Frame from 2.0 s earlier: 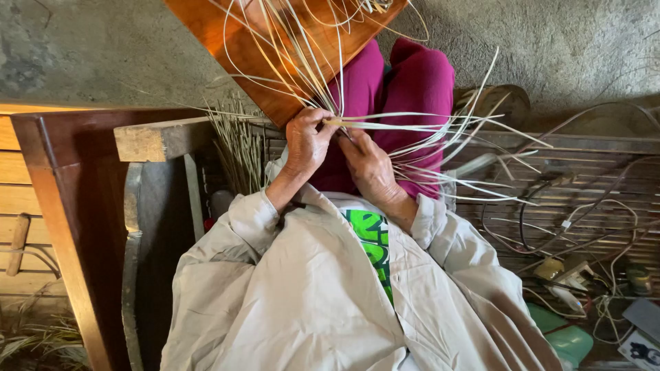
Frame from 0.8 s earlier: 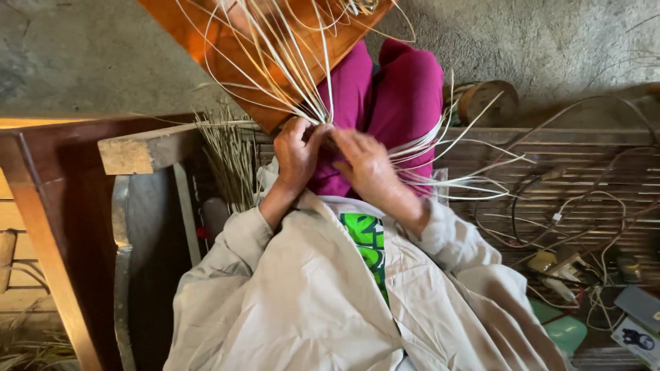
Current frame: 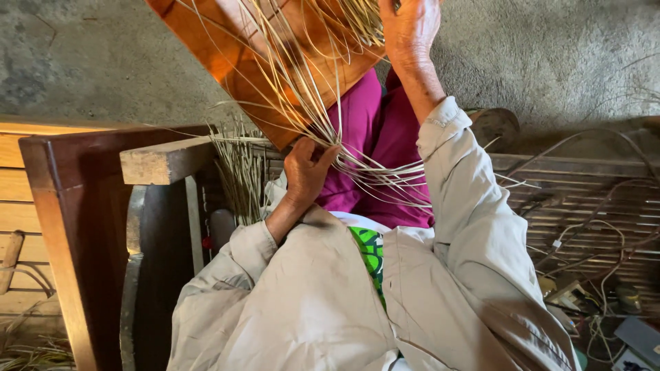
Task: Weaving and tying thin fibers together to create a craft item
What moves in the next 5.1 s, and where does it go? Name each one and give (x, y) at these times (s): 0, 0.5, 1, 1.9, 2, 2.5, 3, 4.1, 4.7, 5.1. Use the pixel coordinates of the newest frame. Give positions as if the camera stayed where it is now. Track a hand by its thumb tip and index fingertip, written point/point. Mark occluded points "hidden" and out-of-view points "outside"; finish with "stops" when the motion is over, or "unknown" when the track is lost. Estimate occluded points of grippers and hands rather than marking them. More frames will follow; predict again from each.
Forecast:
single pale fiber strand: hidden hidden (382, 7) (318, 109) (324, 142) (417, 139) (410, 139) (295, 114) (398, 156) (401, 156)
left hand: (337, 147)/(314, 161) (338, 149)/(315, 162) (331, 146)/(324, 149) (337, 159)/(326, 160) (319, 152)/(311, 155) (328, 151)/(325, 147) (328, 153)/(324, 151) (207, 113)/(139, 88) (325, 153)/(324, 151) (329, 155)/(326, 152)
right hand: outside/(401, 2) outside/(396, 0) (395, 1)/(389, 3) (343, 154)/(340, 153) (375, 150)/(371, 147) (344, 176)/(339, 159) (341, 177)/(337, 169) (407, 143)/(406, 140) (337, 168)/(338, 161) (336, 177)/(334, 165)

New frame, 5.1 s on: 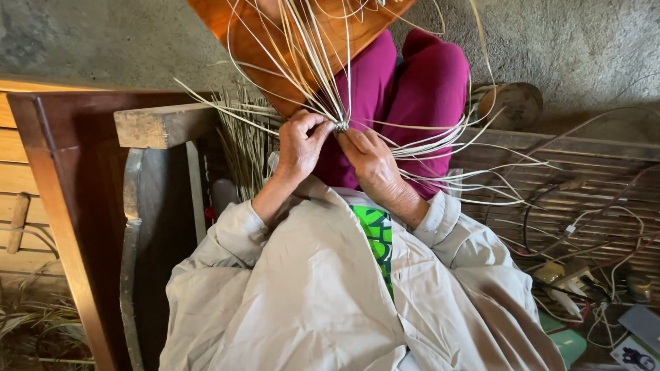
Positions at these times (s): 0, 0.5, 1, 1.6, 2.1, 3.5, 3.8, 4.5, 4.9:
single pale fiber strand: (412, 127) (416, 114) hidden hidden hidden hidden hidden hidden hidden
left hand: (335, 124)/(332, 121) (332, 126)/(327, 127) (330, 129)/(328, 128) (328, 128)/(329, 126) (333, 131)/(335, 127) (337, 130)/(336, 127) (337, 133)/(330, 128) (337, 133)/(336, 129) (341, 134)/(338, 134)
right hand: (341, 147)/(339, 134) (343, 142)/(340, 133) (332, 115)/(334, 112) (326, 123)/(321, 115) (333, 144)/(333, 140) (346, 135)/(338, 128) (344, 129)/(334, 120) (337, 145)/(340, 135) (362, 102)/(362, 98)

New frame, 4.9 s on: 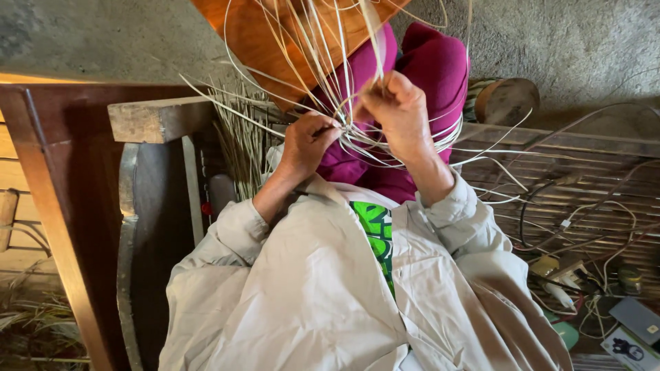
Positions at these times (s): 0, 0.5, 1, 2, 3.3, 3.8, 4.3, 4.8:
right hand: (364, 99)/(365, 94) (355, 125)/(355, 121) (339, 122)/(335, 117) (341, 145)/(341, 135) (350, 128)/(348, 118) (343, 145)/(348, 136) (349, 140)/(358, 137) (347, 131)/(348, 135)

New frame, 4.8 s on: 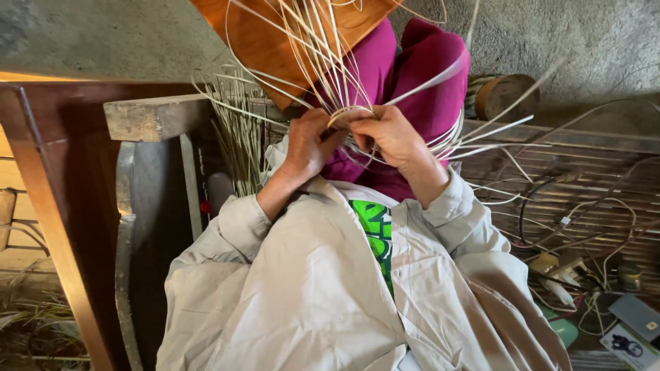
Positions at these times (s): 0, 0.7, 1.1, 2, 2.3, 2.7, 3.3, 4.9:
single pale fiber strand: hidden hidden hidden hidden hidden hidden outside (370, 40)
left hand: (343, 133)/(340, 129) (351, 124)/(343, 123) (347, 123)/(339, 126) outside (312, 108)/(302, 107) (344, 115)/(326, 118) (308, 111)/(308, 118) (380, 101)/(382, 61)
right hand: (345, 125)/(346, 130) (359, 151)/(361, 148) (477, 134)/(572, 101) (360, 147)/(353, 137) (356, 140)/(349, 130) (348, 155)/(345, 126) outside (401, 105)/(404, 96)

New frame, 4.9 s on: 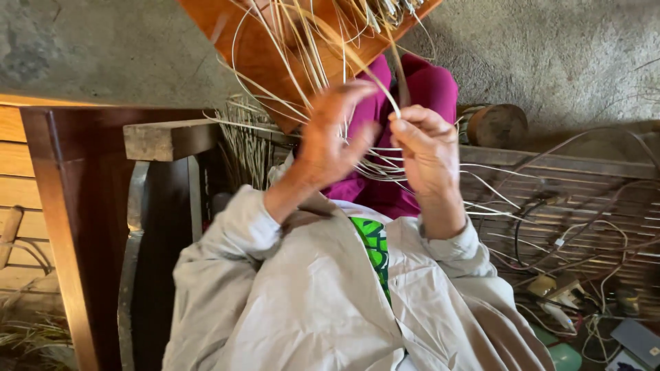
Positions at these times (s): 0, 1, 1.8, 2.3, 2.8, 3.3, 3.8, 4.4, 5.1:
single pale fiber strand: (366, 70) (388, 116) (406, 102) (395, 100) (379, 100) hidden hidden hidden hidden
left hand: (375, 122)/(376, 87) (255, 109)/(284, 101) (327, 139)/(327, 136) (338, 140)/(336, 136) (331, 143)/(327, 139) (331, 145)/(328, 141) (329, 146)/(331, 138) (334, 148)/(336, 144) (338, 151)/(338, 145)
right hand: (395, 127)/(397, 119) (377, 130)/(381, 131) (502, 89)/(498, 92) (341, 177)/(340, 148) (351, 169)/(347, 148) (336, 163)/(327, 135) (330, 138)/(330, 135) (333, 152)/(338, 152) (335, 151)/(337, 147)

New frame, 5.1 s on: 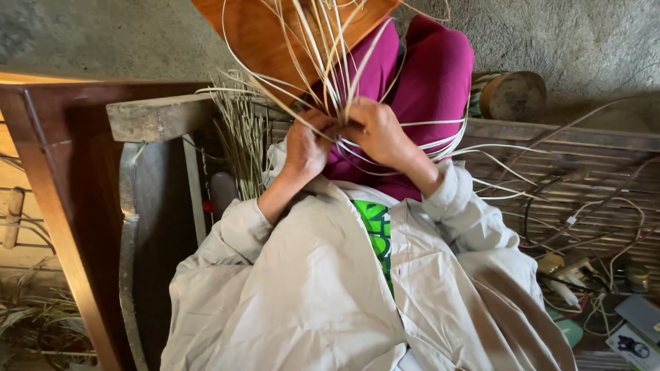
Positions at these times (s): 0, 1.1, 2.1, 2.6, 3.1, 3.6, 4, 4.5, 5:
single pale fiber strand: hidden hidden hidden hidden hidden outside (385, 50) (366, 83) (390, 41)
left hand: (339, 130)/(339, 123) (342, 119)/(333, 121) (346, 125)/(339, 115) (197, 2)/outside (247, 58)/(231, 42) (307, 78)/(306, 66) (364, 111)/(365, 106) (179, 41)/(199, 55) (376, 114)/(371, 85)
right hand: (335, 131)/(338, 126) (377, 160)/(379, 153) (352, 159)/(355, 138) (357, 152)/(356, 147) outside outside (375, 110)/(376, 110) (472, 122)/(476, 128) (385, 97)/(388, 99)

